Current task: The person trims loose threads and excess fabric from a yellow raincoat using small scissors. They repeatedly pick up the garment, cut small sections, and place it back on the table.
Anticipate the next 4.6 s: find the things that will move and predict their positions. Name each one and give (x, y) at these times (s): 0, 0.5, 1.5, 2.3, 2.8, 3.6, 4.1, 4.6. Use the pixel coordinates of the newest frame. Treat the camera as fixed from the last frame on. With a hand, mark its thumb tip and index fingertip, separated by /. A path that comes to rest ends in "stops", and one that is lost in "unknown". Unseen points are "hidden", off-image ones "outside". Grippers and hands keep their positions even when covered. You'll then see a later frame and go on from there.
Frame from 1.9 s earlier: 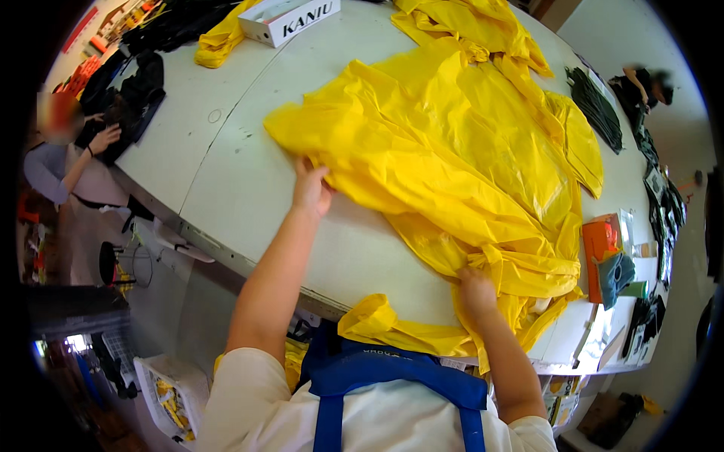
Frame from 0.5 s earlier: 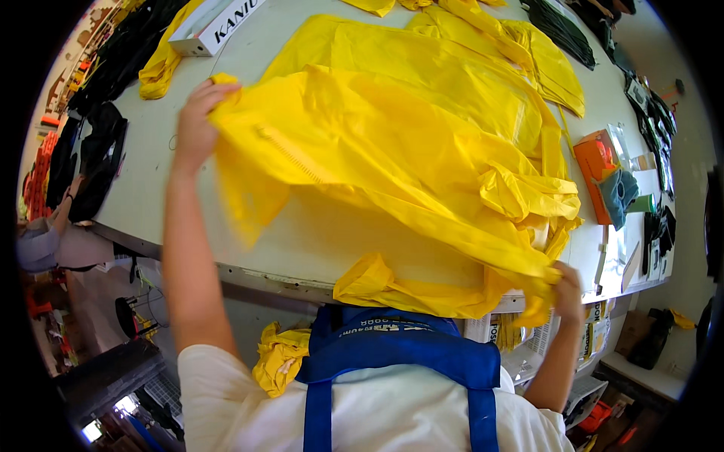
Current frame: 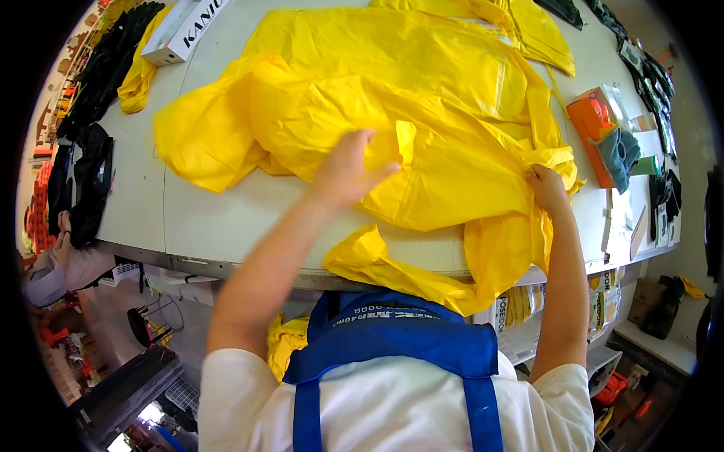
yellow raincoat: (379, 130) (380, 135) (398, 125) (385, 160) (383, 190) (403, 184) (356, 178) (306, 187)
left hand: (382, 157)/(366, 127) (430, 241)/(435, 231) (357, 189)/(346, 176) (361, 190)/(355, 164) (367, 257)/(360, 230) (321, 242)/(306, 208) (299, 172)/(261, 137) (332, 217)/(295, 201)
right hand: (531, 178)/(533, 174) (441, 161)/(440, 156) (511, 64)/(525, 50) (486, 243)/(473, 225) (468, 179)/(480, 165) (514, 150)/(507, 143) (406, 225)/(399, 179) (351, 169)/(356, 165)

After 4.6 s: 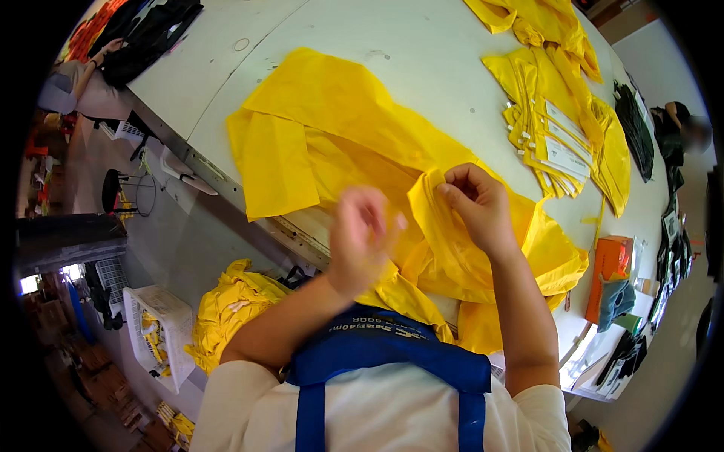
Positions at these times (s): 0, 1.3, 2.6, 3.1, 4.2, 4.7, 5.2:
yellow raincoat: (390, 175) (387, 164) (361, 176) (360, 174) (432, 200) (460, 206) (427, 191)
left hand: (402, 218)/(381, 183) (137, 189)/(132, 176) (316, 219)/(314, 212) (365, 226)/(361, 228) (252, 119)/(272, 112) (188, 54)/(208, 51) (237, 89)/(250, 93)
right hand: (440, 188)/(444, 187) (658, 136)/(651, 125) (383, 228)/(382, 228) (416, 233)/(415, 222) (544, 279)/(577, 282) (577, 294)/(586, 271) (518, 240)/(523, 241)

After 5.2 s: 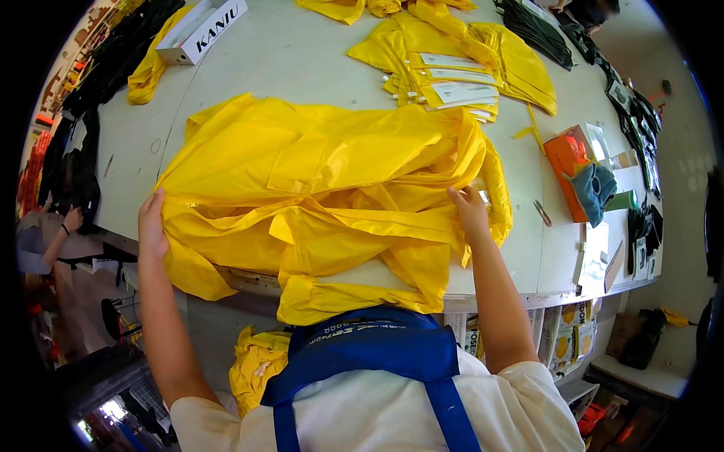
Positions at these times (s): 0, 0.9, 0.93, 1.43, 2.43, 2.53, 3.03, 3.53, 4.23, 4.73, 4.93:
yellow raincoat: (334, 192) (307, 188) (300, 191) (290, 200) (288, 177) (298, 187) (320, 210) (334, 216) (346, 217) (354, 211) (357, 210)
left hand: (159, 189)/(171, 187) (161, 181)/(174, 180) (160, 182)/(173, 180) (197, 194)/(205, 185) (101, 131)/(114, 108) (102, 132)/(113, 112) (149, 212)/(140, 195) (424, 285)/(432, 279) (415, 282)/(428, 276) (438, 272)/(441, 263) (429, 263)/(430, 256)
right hand: (449, 190)/(460, 187) (477, 155)/(478, 146) (473, 160)/(476, 149) (451, 293)/(447, 279) (492, 203)/(497, 205) (506, 209)/(511, 213) (454, 268)/(458, 269) (484, 231)/(477, 233) (447, 275)/(447, 266) (440, 267)/(451, 265) (439, 268)/(450, 266)

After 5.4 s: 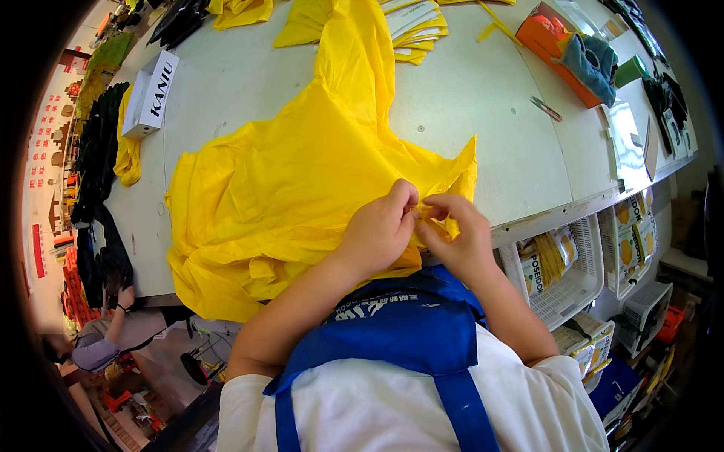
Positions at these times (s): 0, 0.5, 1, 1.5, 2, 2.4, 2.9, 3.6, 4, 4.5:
yellow raincoat: (317, 186) (312, 181) (317, 193) (337, 192) (352, 187) (357, 184) (356, 184) (351, 190) (343, 187) (344, 182)
small thread scissors: (546, 108) (546, 108) (546, 108) (546, 108) (539, 129) (459, 231) (460, 236) (477, 212) stops
left hand: (417, 214)/(412, 205) (380, 236)/(374, 228) (404, 221)/(402, 218) (434, 223)/(433, 218) (430, 232)/(439, 228) (430, 236)/(440, 232) (428, 239)/(438, 234) (434, 216)/(430, 214) (440, 205)/(432, 202) (437, 200)/(433, 203)
right hand: (427, 221)/(429, 207) (456, 200)/(459, 204) (448, 244)/(441, 214) (522, 158)/(522, 147) (538, 140)/(535, 141) (465, 244)/(459, 238) (468, 240)/(456, 242) (477, 224)/(474, 217) (479, 230)/(482, 214) (477, 220)/(482, 209)

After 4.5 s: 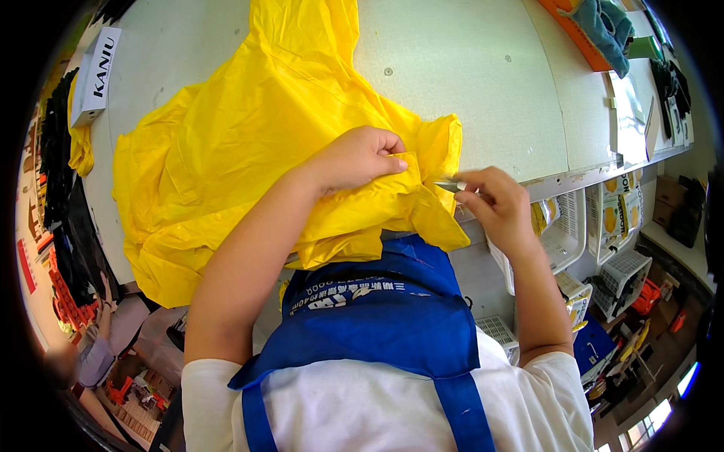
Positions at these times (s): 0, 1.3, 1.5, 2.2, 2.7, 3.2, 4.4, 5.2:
yellow raincoat: (283, 147) (287, 143) (292, 143) (290, 140) (290, 132) (286, 136) (289, 140) (282, 153)
small thread scissors: (455, 186) (475, 169) (474, 166) (472, 151) (471, 156) (455, 185) (497, 123) (503, 130)
left hand: (404, 166)/(399, 168) (426, 176)/(417, 176) (424, 177)/(419, 178) (422, 174)/(415, 177) (408, 168)/(404, 167) (411, 165)/(412, 169) (408, 157)/(408, 151) (301, 205)/(295, 192)
right hand: (456, 194)/(463, 180) (458, 194)/(460, 182) (456, 194)/(458, 181) (457, 194)/(453, 171) (454, 192)/(455, 175) (452, 202)/(456, 176) (493, 130)/(500, 122) (473, 175)/(480, 171)

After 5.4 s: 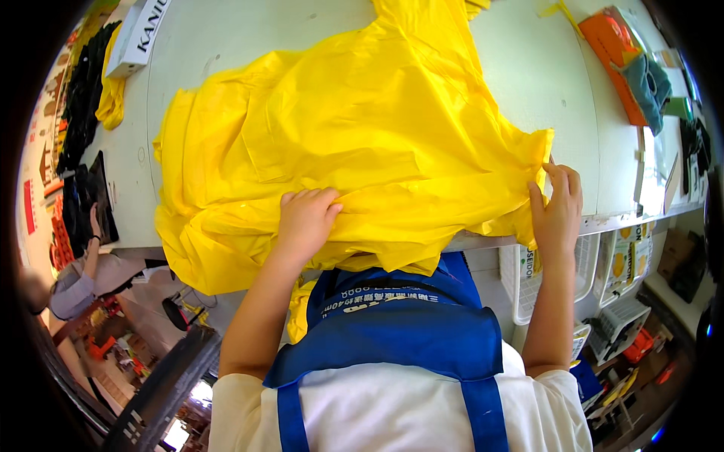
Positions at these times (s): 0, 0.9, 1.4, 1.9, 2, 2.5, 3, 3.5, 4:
yellow raincoat: (351, 158) (314, 157) (295, 159) (264, 179) (256, 180) (253, 185) (248, 191) (246, 197) (231, 219)
left hand: (340, 209)/(333, 202) (320, 197)/(315, 194) (303, 198)/(293, 191) (240, 254)/(237, 251) (225, 243)/(224, 239) (208, 225)/(208, 222) (219, 230)/(215, 222) (277, 277)/(269, 266) (231, 282)/(238, 277)
right hand: (540, 182)/(548, 171) (417, 191)/(423, 186) (439, 168)/(446, 162) (289, 217)/(280, 207) (281, 212)/(275, 205) (290, 198)/(290, 191) (281, 191)/(283, 184) (259, 259)/(243, 253) (252, 272)/(226, 263)

